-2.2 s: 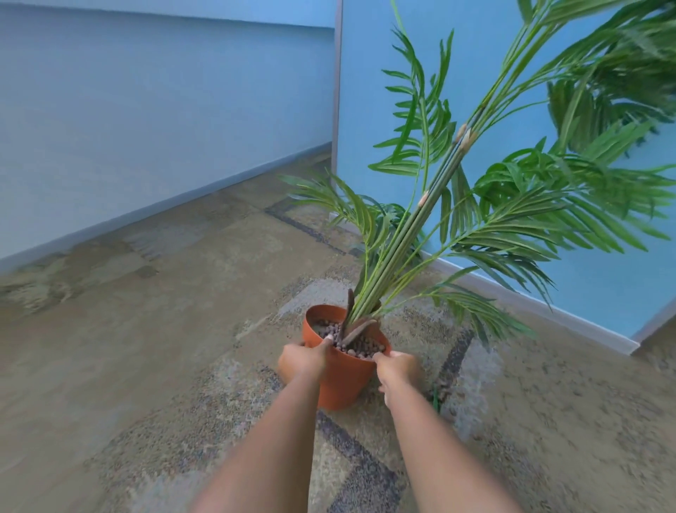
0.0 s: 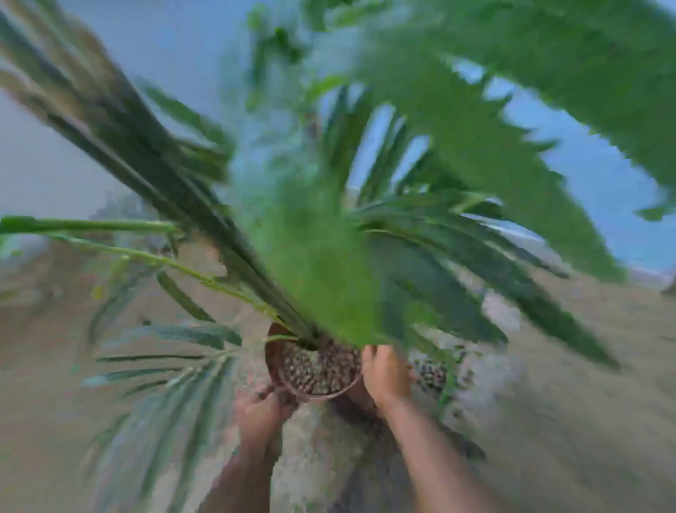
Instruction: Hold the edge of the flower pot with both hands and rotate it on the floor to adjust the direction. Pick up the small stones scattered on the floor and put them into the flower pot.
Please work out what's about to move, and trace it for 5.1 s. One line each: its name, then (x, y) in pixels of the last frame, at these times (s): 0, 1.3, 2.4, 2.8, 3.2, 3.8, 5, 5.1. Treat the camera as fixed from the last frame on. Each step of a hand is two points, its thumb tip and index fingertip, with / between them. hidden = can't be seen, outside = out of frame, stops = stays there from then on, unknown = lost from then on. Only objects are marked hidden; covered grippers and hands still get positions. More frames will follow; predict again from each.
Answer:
orange flower pot with palm plant: (317, 366) (334, 337) (338, 344) stops
single narrow green leaf: (449, 383) (449, 383) (449, 383) (449, 383) (449, 383) (496, 427) (382, 375) (386, 374)
left hand: (290, 400)/(292, 386) (274, 342)/(287, 356) (445, 412)/(441, 404) (455, 416)/(460, 410) (424, 413)/(417, 402) (379, 418)/(377, 415) (311, 437)/(308, 436) (320, 435)/(316, 438)
right hand: (367, 345)/(365, 344) (368, 322)/(373, 300) (467, 418)/(461, 412) (504, 406)/(500, 403) (479, 385)/(472, 375) (444, 380)/(443, 351) (339, 345)/(332, 330) (340, 352)/(330, 333)

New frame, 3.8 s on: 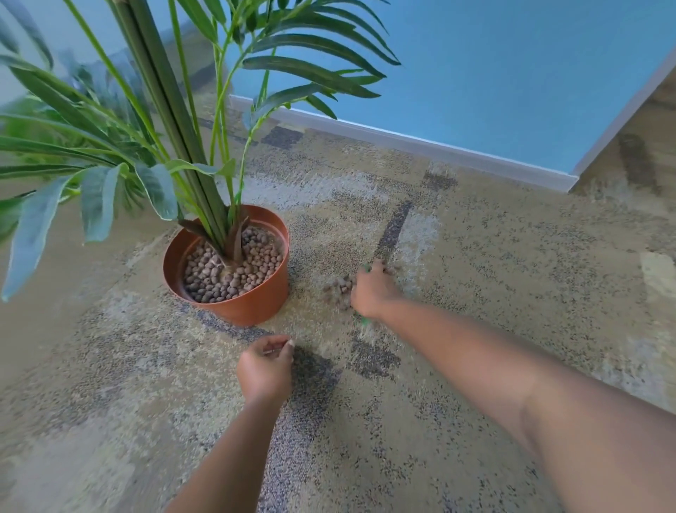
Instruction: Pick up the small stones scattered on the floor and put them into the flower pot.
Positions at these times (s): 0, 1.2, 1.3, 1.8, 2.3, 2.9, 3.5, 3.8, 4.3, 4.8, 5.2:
single narrow green leaf: (364, 320) (274, 284) (276, 283) (323, 361) (316, 357) (360, 336) (334, 380) (319, 406) (258, 295) (251, 296) (243, 334)
left hand: (291, 344)/(288, 341) (214, 375)/(210, 374) (222, 371)/(219, 375) (252, 364)/(245, 357) (304, 358)/(313, 342) (355, 310)/(343, 273) (329, 326)/(334, 310) (305, 356)/(294, 337) (236, 254)/(224, 240) (228, 270)/(227, 260) (216, 252)/(220, 245)
right hand: (362, 297)/(361, 270) (231, 271)/(224, 257) (230, 278)/(219, 259) (358, 282)/(362, 255) (348, 311)/(339, 289) (393, 296)/(383, 291) (374, 255)/(367, 244) (242, 270)/(229, 262) (378, 251)/(375, 237) (380, 294)/(369, 270) (385, 283)/(379, 266)

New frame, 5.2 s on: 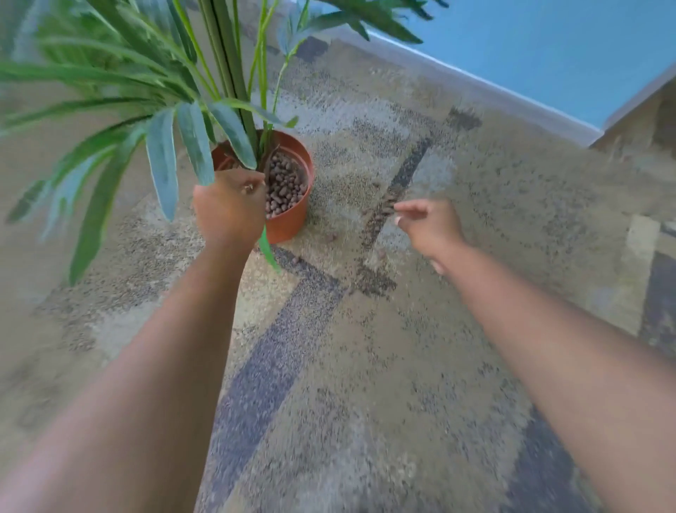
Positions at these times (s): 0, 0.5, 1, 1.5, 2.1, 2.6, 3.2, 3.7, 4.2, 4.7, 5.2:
single narrow green leaf: (267, 250) (250, 275) (233, 302) (233, 302) (233, 302) (276, 229) (256, 211) (244, 200) stops
left hand: (255, 178)/(258, 171) (298, 150)/(295, 130) (403, 142)/(397, 141) (348, 225)/(344, 220) (280, 273)/(246, 258) (273, 233)/(276, 221) (257, 227)/(245, 191) (313, 269)/(294, 267) (311, 262)/(292, 264) (302, 260)/(293, 261) (296, 264)/(274, 259)
right hand: (399, 221)/(396, 205) (477, 207)/(479, 188) (484, 182)/(481, 167) (404, 239)/(397, 235) (367, 241)/(365, 236) (360, 231)/(359, 224) (298, 168)/(296, 159) (339, 190)/(334, 182) (309, 179)/(304, 183) (302, 169)/(296, 153) (343, 246)/(322, 233)

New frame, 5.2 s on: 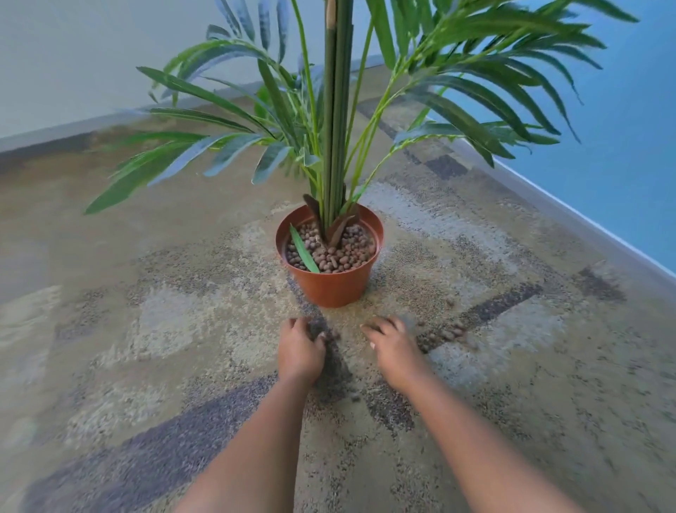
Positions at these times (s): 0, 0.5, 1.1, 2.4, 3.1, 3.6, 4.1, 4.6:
bunch of small brown stones: (446, 334) (446, 334) (446, 334) (374, 244) hidden hidden hidden hidden
left hand: (322, 333)/(307, 317) (337, 313)/(337, 305) (386, 363)/(360, 347) (328, 248)/(326, 244) (421, 325)/(424, 320) (433, 361)/(432, 349) (394, 350)/(383, 316) (355, 313)/(350, 319)
right hand: (378, 344)/(364, 320) (389, 266)/(388, 255) (449, 339)/(463, 318) (377, 240)/(370, 232) (480, 327)/(475, 317) (458, 343)/(459, 335) (431, 347)/(423, 323) (423, 352)/(413, 337)

